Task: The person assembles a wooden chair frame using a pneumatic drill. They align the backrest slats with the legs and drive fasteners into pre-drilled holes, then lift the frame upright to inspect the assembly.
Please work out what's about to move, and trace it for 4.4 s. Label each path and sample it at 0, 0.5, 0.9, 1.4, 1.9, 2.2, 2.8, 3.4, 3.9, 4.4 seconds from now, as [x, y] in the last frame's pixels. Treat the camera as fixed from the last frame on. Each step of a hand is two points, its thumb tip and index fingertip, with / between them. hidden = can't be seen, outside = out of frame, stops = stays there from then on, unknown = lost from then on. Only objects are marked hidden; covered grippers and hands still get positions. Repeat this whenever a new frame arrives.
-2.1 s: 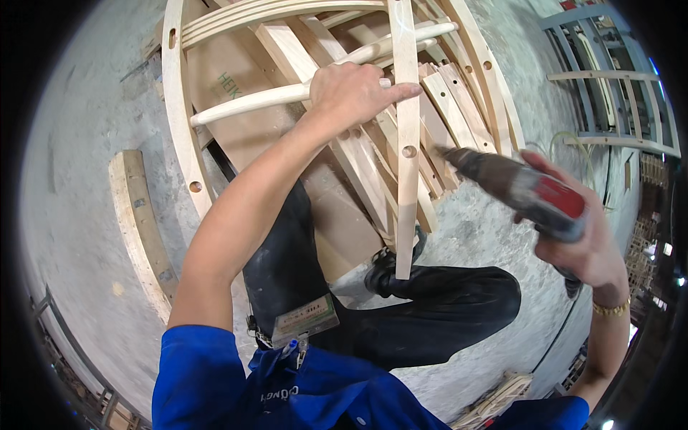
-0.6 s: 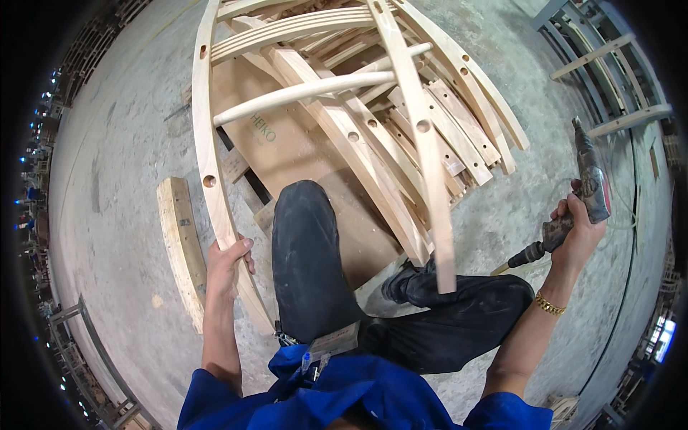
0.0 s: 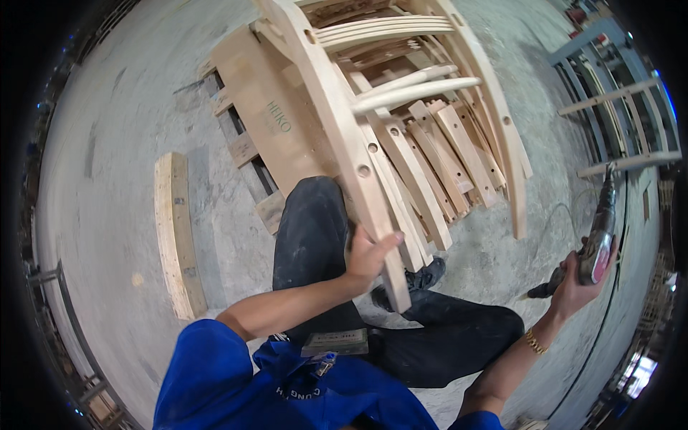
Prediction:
red and grey pneumatic drill: [598, 239] [438, 265] [384, 231] [377, 239] [375, 236] [371, 237] [366, 228] stops
wooden chair back frame: [409, 91] [408, 115] [400, 116] stops
left hand: [398, 233]/[384, 219] [362, 223]/[365, 206] [359, 324]/[386, 258] [390, 325]/[409, 276] [387, 301]/[405, 269] [381, 295]/[400, 270] [370, 293]/[391, 257] [370, 290]/[396, 251] [371, 290]/[395, 252] [372, 296]/[397, 254]
right hand: [571, 253]/[608, 236] [447, 322]/[448, 244] [375, 311]/[400, 246] [351, 332]/[367, 289] [346, 341]/[370, 284] [343, 338]/[368, 287] [339, 329]/[355, 284] [347, 328]/[359, 282] [353, 326]/[365, 281] [354, 324]/[365, 280]

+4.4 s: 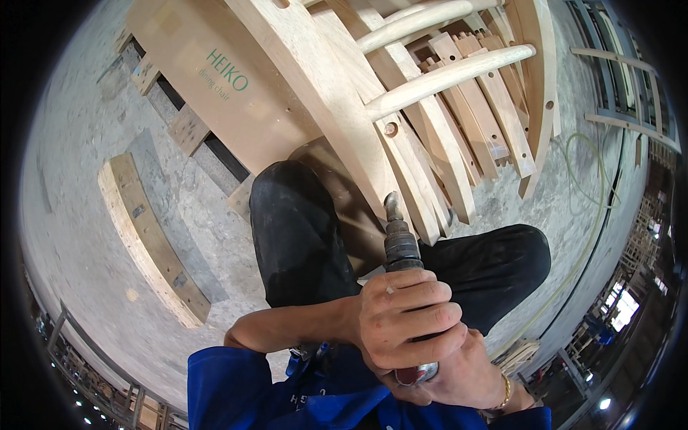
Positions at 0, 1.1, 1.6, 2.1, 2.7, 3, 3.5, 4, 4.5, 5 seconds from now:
red and grey pneumatic drill: [403, 258] [400, 256] [407, 292] stops
left hand: [439, 393]/[459, 326] [431, 389]/[450, 322] [311, 155]/[298, 112] [362, 95]/[341, 87] [361, 100]/[345, 94] [359, 98]/[344, 94] [352, 99]/[342, 92] [354, 98]/[344, 93] [354, 98]/[344, 97] [351, 93]/[341, 89]
right hand: [400, 369]/[408, 325] [398, 367]/[405, 326] [406, 356]/[420, 282] [403, 355]/[420, 278] [404, 353]/[414, 275] [400, 357]/[415, 275] [398, 359]/[413, 275] [398, 360]/[412, 276] [401, 357]/[415, 272] [398, 350]/[421, 266]

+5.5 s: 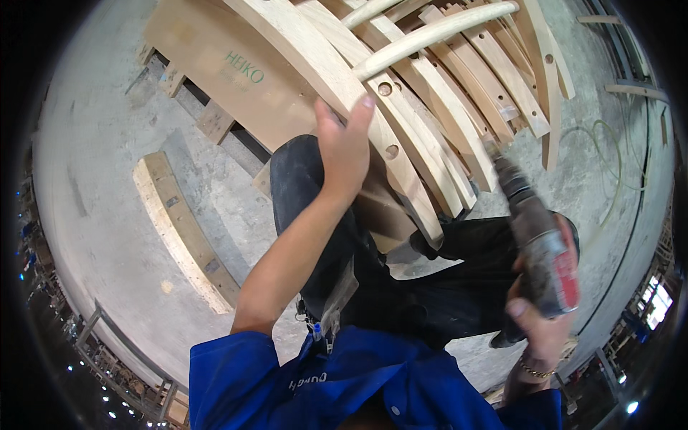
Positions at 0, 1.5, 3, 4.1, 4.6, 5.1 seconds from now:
red and grey pneumatic drill: [535, 236] [582, 223] hidden hidden [479, 210] [479, 210]
wooden chair back frame: [430, 34] [434, 30] [434, 30] outside hidden hidden
left hand: [365, 95]/[346, 85] [378, 184]/[381, 153] [318, 139]/[323, 144] [254, 108]/[281, 94] unknown
right hand: [508, 303]/[552, 221] [590, 284]/[587, 214] [491, 238]/[503, 239] [562, 66]/[568, 43] unknown

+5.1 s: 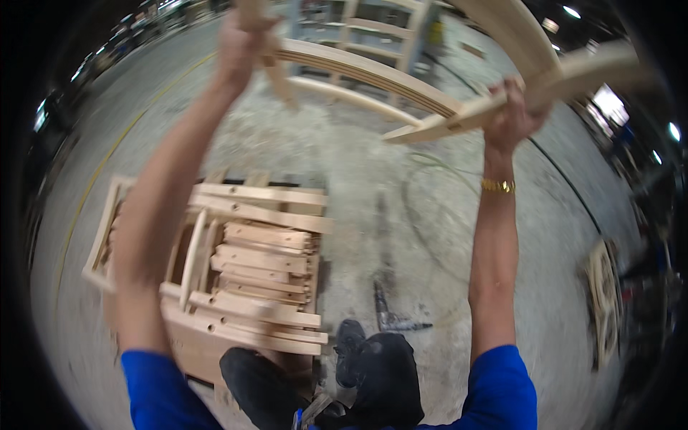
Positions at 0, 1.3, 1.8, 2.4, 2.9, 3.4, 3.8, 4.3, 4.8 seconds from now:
red and grey pneumatic drill: [391, 317] [391, 317] [391, 317] [391, 317] [391, 317] [400, 315] [397, 294] [396, 270] [357, 346]
wooden chair back frame: [365, 73] [378, 50] [379, 46] [358, 33] [348, 76] stops
wooden chair back frame: [193, 258] [193, 258] [193, 258] [193, 258] [193, 258] [193, 258] [193, 258] [192, 266] [217, 292]
left hand: [264, 14]/[264, 12] [319, 180]/[308, 185] [321, 185]/[311, 191] [321, 190]/[311, 198] [321, 185]/[311, 192] [255, 158]/[249, 159] [228, 334]/[210, 319] [184, 313]/[184, 311] [221, 341]/[216, 341]
right hand: [497, 76]/[520, 70] [425, 26]/[432, 31] [414, 27]/[435, 29] [368, 65]/[382, 54] [348, 122]/[357, 108] [393, 333]/[402, 308] [389, 322]/[383, 296] [391, 305]/[396, 266] [337, 405]/[339, 334]

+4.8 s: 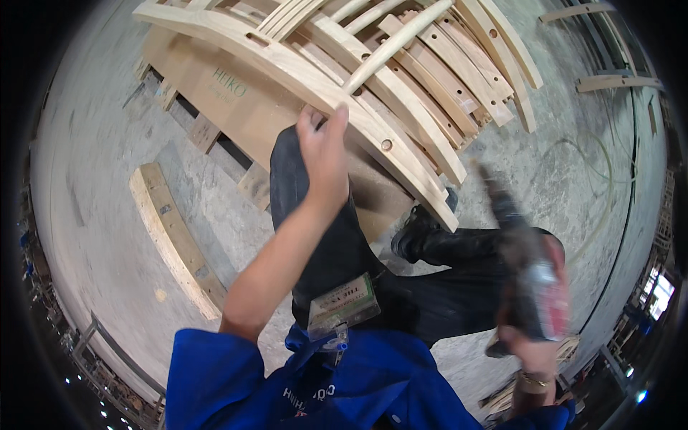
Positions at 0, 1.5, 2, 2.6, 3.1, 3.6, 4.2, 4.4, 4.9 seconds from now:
red and grey pneumatic drill: [525, 258] [397, 192] [396, 191] [395, 187] [395, 179] [392, 168] [397, 162] [392, 169] [413, 160]
left hand: [344, 110]/[322, 104] [429, 287]/[444, 239] [425, 295]/[439, 238] [427, 292]/[440, 234] [451, 273]/[456, 213] [448, 258]/[454, 196] [475, 239]/[467, 177] [445, 252]/[447, 201] [518, 217]/[493, 156]
right hand: [504, 327]/[547, 242] [381, 313]/[394, 249] [380, 313]/[390, 254] [384, 311]/[390, 256] [399, 299]/[403, 243] [412, 286]/[409, 228] [449, 275]/[433, 223] [416, 287]/[409, 240] [496, 251]/[475, 203]

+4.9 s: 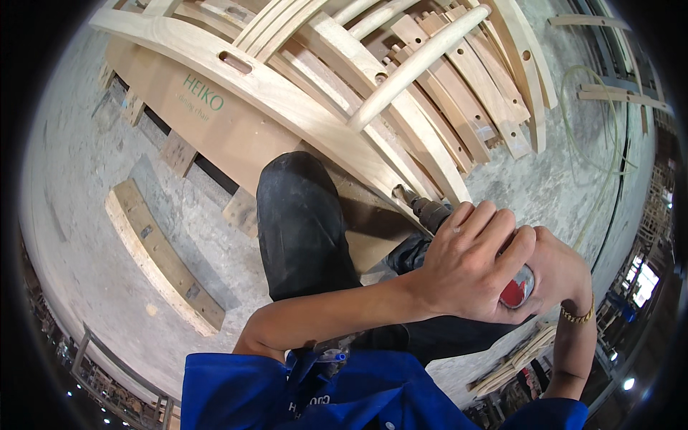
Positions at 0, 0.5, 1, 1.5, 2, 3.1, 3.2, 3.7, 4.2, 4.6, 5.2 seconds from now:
red and grey pneumatic drill: [436, 218] [418, 231] [415, 232] [417, 227] [422, 249] [421, 287] [422, 288] [411, 280] [414, 278] [428, 272] [423, 270]
left hand: [533, 292]/[523, 234] [473, 334]/[478, 288] [462, 349]/[471, 292] [472, 340]/[478, 276] [458, 367]/[473, 319] [407, 221]/[440, 233] [414, 221]/[437, 238] [408, 211]/[421, 229] [405, 206]/[422, 227] [404, 200]/[424, 219] [381, 194]/[405, 207]
right hand: [504, 306]/[492, 263] [464, 341]/[443, 305] [454, 339]/[443, 307] [459, 332]/[451, 300] [438, 362]/[437, 327] [418, 352]/[430, 290] [416, 350]/[423, 293] [412, 345]/[408, 280] [422, 348]/[423, 268] [439, 342]/[443, 243] [437, 336]/[439, 247]

